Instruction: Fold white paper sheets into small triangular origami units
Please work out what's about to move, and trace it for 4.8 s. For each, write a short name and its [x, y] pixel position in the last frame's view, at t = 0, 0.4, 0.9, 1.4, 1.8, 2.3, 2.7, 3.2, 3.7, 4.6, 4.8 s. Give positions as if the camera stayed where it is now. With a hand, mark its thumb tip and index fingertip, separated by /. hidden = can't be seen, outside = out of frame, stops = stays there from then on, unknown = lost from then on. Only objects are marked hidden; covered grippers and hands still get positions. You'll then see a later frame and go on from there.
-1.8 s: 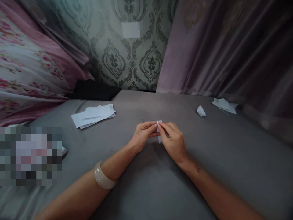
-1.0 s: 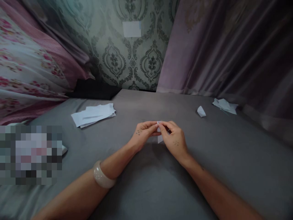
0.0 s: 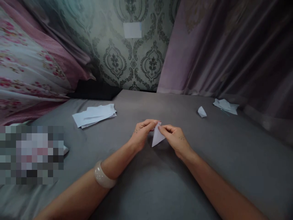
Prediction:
small folded white paper: [158, 135] [157, 135] [160, 133] [159, 136] [158, 137] [156, 139] [156, 138] [154, 141] [158, 138] stops
left hand: [158, 122]/[161, 123] [157, 121]/[158, 122] [161, 125]/[160, 124] [159, 125]/[158, 125] [158, 125]/[157, 127] [157, 125]/[157, 126] [157, 125]/[157, 126] [156, 124]/[154, 128] [159, 123]/[158, 127] stops
right hand: [159, 127]/[156, 129] [158, 127]/[158, 126] [155, 131]/[156, 128] [158, 127]/[158, 125] [158, 128]/[157, 124] [161, 130]/[154, 124] [162, 131]/[155, 123] [158, 137]/[154, 129] [161, 124]/[157, 128] [158, 128]/[158, 129] [160, 127]/[160, 129]

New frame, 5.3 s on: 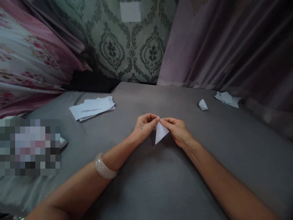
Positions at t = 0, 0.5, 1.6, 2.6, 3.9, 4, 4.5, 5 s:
small folded white paper: [161, 131] [165, 127] [153, 118] [156, 122] [162, 130] [162, 131] [158, 127] [157, 128]
left hand: [161, 118]/[160, 119] [165, 123]/[163, 124] [150, 120]/[153, 118] [157, 120]/[159, 116] [163, 122]/[166, 128] [165, 126]/[166, 128] [161, 121]/[160, 122] [160, 121]/[159, 124]
right hand: [160, 120]/[160, 122] [166, 117]/[167, 118] [155, 125]/[161, 116] [161, 124]/[161, 128] [163, 121]/[163, 124] [163, 122]/[163, 125] [162, 121]/[159, 122] [159, 124]/[160, 127]

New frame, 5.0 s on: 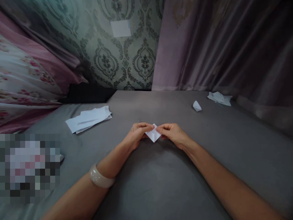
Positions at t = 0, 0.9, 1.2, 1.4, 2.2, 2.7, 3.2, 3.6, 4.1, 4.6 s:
small folded white paper: [153, 134] [157, 129] [158, 129] [158, 129] [156, 129] [154, 132] [153, 136] stops
left hand: [156, 126]/[155, 129] [157, 128]/[155, 130] [156, 127]/[153, 132] [156, 127]/[152, 132] [154, 123]/[152, 132] [154, 126]/[151, 134] [151, 130]/[151, 129] [146, 139]/[152, 137] [150, 138]/[150, 138] [147, 133]/[148, 136]
right hand: [155, 129]/[156, 132] [155, 132]/[154, 132] [156, 132]/[156, 133] [155, 132]/[155, 133] [154, 135]/[156, 135] [157, 130]/[158, 135] [158, 134]/[153, 132] [161, 137]/[152, 135] [160, 142]/[153, 137] [159, 133]/[157, 136]

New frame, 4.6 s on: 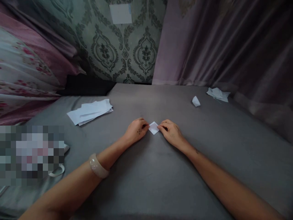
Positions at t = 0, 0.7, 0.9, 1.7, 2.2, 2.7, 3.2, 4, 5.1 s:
left hand: [149, 126]/[149, 128] [151, 124]/[150, 129] [152, 122]/[150, 128] [151, 122]/[149, 127] [152, 124]/[149, 128] [152, 124]/[148, 128] [153, 125]/[149, 128] [147, 126]/[147, 126] [147, 133]/[158, 127]
right hand: [159, 126]/[157, 129] [159, 126]/[157, 128] [159, 124]/[158, 128] [158, 123]/[159, 128] [158, 125]/[159, 128] [159, 126]/[160, 129] [161, 127]/[158, 124] [160, 127]/[153, 124] [169, 138]/[157, 128]

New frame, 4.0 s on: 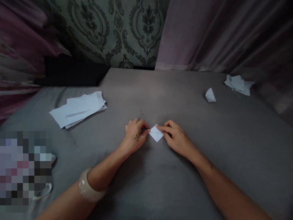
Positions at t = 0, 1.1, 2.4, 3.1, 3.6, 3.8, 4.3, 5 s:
left hand: [148, 130]/[148, 129] [148, 139]/[161, 132] [152, 132]/[153, 128] [154, 135]/[158, 126] [157, 128]/[154, 121] [159, 131]/[157, 126] [154, 129]/[153, 130] [152, 133]/[153, 133]
right hand: [164, 132]/[156, 126] [175, 146]/[161, 133] [160, 132]/[156, 127] [162, 136]/[161, 132] [160, 129]/[157, 124] [158, 130]/[157, 125] [160, 128]/[158, 129] [160, 134]/[157, 134]

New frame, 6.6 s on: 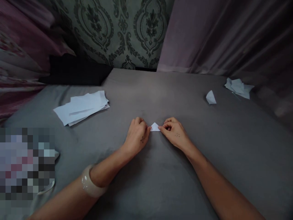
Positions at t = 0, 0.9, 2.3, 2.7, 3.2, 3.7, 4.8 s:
left hand: [150, 127]/[148, 130] [151, 129]/[158, 127] [148, 129]/[148, 129] [146, 128]/[147, 129] [153, 137]/[154, 134] [145, 141]/[147, 144] [158, 130]/[151, 122]
right hand: [159, 126]/[161, 131] [163, 126]/[166, 129] [151, 139]/[150, 128] [156, 143]/[153, 130] [159, 137]/[153, 126] [155, 128]/[153, 129] [160, 126]/[158, 120]

